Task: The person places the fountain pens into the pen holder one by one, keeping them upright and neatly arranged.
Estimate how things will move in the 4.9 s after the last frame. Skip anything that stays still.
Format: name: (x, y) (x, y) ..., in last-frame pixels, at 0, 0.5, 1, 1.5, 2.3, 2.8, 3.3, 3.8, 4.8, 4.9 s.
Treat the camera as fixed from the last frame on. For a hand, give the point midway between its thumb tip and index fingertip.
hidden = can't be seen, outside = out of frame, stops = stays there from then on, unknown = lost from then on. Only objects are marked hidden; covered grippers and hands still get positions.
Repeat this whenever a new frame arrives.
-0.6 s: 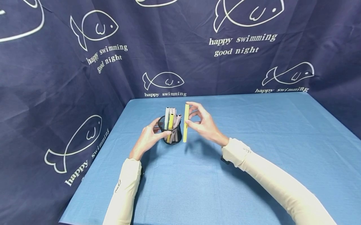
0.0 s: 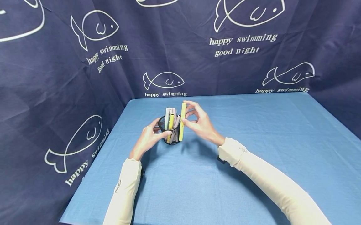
yellow fountain pen: (182, 122) (180, 121) (178, 120) (176, 118) (174, 115) (173, 114) stops
right hand: (186, 111) (184, 110) (182, 109) (180, 107) (178, 104) (178, 102) (176, 99) stops

